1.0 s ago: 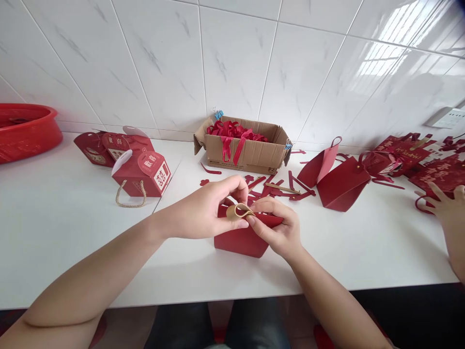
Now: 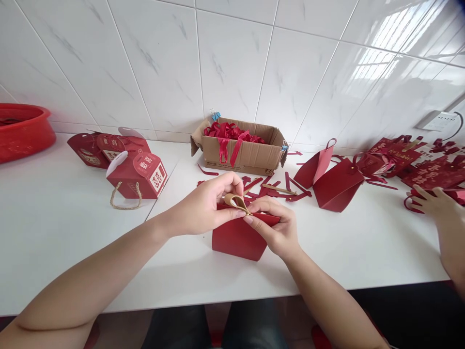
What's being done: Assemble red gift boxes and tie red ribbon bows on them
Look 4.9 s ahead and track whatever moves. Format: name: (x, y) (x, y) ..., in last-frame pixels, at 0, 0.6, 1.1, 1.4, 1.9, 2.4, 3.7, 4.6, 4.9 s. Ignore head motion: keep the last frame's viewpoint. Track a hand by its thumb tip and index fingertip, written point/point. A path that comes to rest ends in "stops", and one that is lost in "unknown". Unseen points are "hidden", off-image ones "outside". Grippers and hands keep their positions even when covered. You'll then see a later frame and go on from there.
plain red gift box with gold loop strap: (241, 237) (241, 234) (257, 228) (315, 217) (316, 183) (299, 181) stops
printed red gift box with rope handles: (138, 175) (138, 175) (138, 175) (138, 175) (143, 177) (145, 176) (198, 197) (201, 200) (201, 201)
red satin ribbon: (236, 150) (236, 150) (236, 150) (236, 150) (236, 150) (236, 150) (289, 228) (237, 252) (238, 251)
left hand: (247, 212)/(239, 201) (247, 206)/(237, 197) (241, 187)/(227, 156) (239, 198)/(237, 170) (162, 167)/(123, 140) (159, 177)/(119, 153) (195, 203)/(185, 175) (198, 209)/(189, 177) (198, 210)/(188, 177)
right hand: (246, 217)/(247, 216) (245, 215)/(248, 211) (272, 202)/(274, 199) (333, 197)/(339, 195) (331, 169)/(338, 172) (268, 161)/(268, 146) (253, 149)/(260, 143) (199, 187)/(205, 177) (201, 192)/(201, 182)

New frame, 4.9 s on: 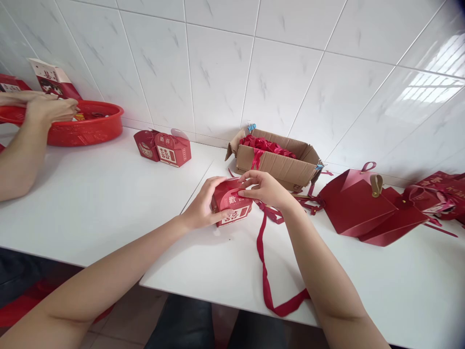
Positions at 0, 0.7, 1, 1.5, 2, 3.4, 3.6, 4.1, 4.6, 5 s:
red satin ribbon: (262, 260) (262, 260) (263, 252) (260, 247) (260, 244) hidden (234, 190) (238, 188) (248, 181) (249, 179)
left hand: (232, 211)/(230, 179) (232, 215)/(226, 182) (233, 214)/(228, 183) (233, 216)/(229, 182) (234, 222)/(234, 188) (224, 205)/(230, 193) (217, 190)/(219, 178) (226, 202)/(217, 203) (223, 201)/(219, 204) (205, 168)/(201, 164)
right hand: (239, 194)/(239, 185) (240, 192)/(233, 189) (239, 188)/(232, 182) (233, 182)/(238, 181) (234, 185)/(232, 181) unknown

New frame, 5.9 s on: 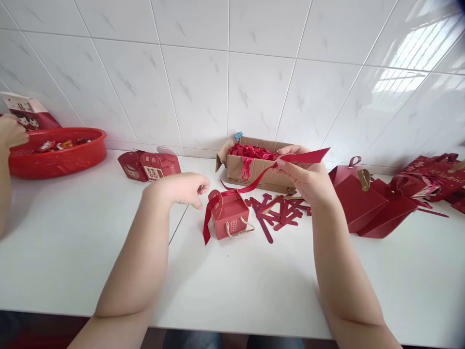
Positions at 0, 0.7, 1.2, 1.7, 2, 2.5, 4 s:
printed red gift box with rope handles: (229, 214) (235, 213) (231, 217) (255, 234) (257, 224) (252, 225) (255, 227)
red satin ribbon: (241, 191) (245, 191) (241, 197) (269, 211) (264, 203) (259, 202) (267, 171)
right hand: (278, 162)/(279, 155) (303, 149)/(301, 159) (304, 149)/(301, 161) (330, 142)/(324, 149) (305, 144)/(301, 146) (285, 150)/(276, 158) (280, 158)/(266, 170)

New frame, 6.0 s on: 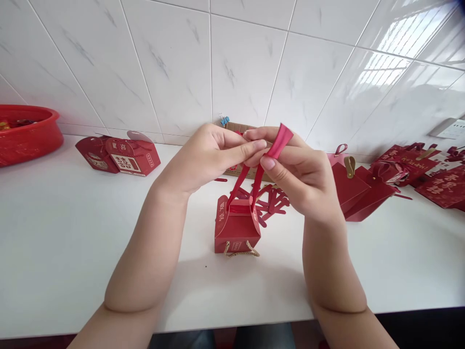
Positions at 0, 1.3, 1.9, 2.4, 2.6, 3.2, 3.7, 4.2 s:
printed red gift box with rope handles: (237, 227) (241, 221) (232, 197) stops
red satin ribbon: (256, 181) (241, 200) (236, 180) (233, 183) stops
left hand: (269, 143)/(256, 168) (180, 175)/(168, 172) (190, 148)/(185, 152) (187, 175)/(183, 166) (204, 171)/(199, 154) (228, 192)/(220, 186) (225, 189)/(215, 189) (218, 190)/(211, 190)
right hand: (264, 160)/(244, 171) (290, 201)/(307, 216) (276, 184)/(290, 198) (273, 189)/(280, 195) (273, 174)/(272, 170) (241, 190)/(236, 189) (245, 184)/(241, 186) (247, 188)/(246, 190)

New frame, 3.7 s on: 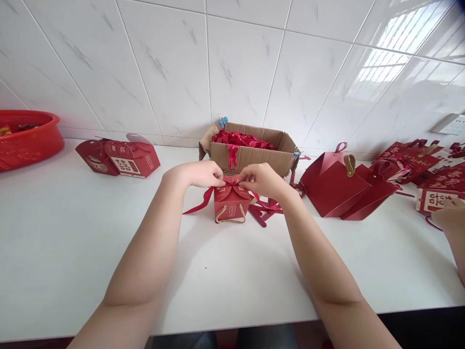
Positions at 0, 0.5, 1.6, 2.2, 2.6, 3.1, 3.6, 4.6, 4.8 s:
left hand: (224, 189)/(214, 189) (216, 191)/(210, 191) (218, 193)/(210, 191) (219, 192)/(212, 191) (239, 177)/(232, 172) (236, 166)/(231, 175) (220, 191)/(216, 189) (234, 176)/(228, 175) (232, 183)/(231, 175)
right hand: (244, 184)/(240, 186) (246, 188)/(245, 190) (251, 201)/(254, 201) (247, 179)/(239, 182) (238, 178)/(230, 177) (234, 180)/(233, 182) (233, 181)/(232, 186) (225, 181)/(235, 192) (226, 182)/(235, 192)

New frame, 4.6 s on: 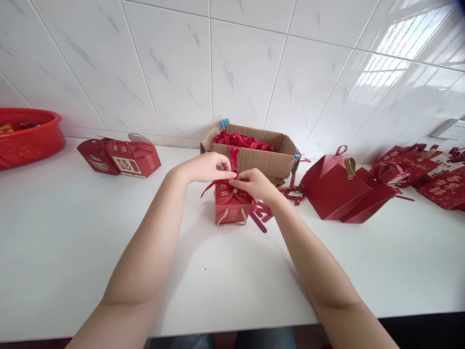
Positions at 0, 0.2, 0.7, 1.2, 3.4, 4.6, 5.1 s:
printed red gift box with rope handles: (233, 204) (233, 204) (233, 205) (233, 205) (235, 194) stops
left hand: (236, 177)/(229, 176) (233, 184)/(232, 176) (227, 184)/(232, 173) (232, 187)/(234, 173) (228, 176)/(232, 177) stops
right hand: (227, 182)/(236, 193) (227, 183)/(236, 193) (229, 182)/(239, 175) (229, 180)/(233, 186) (239, 176)/(237, 181) (242, 176)/(233, 173) (251, 178)/(231, 175)

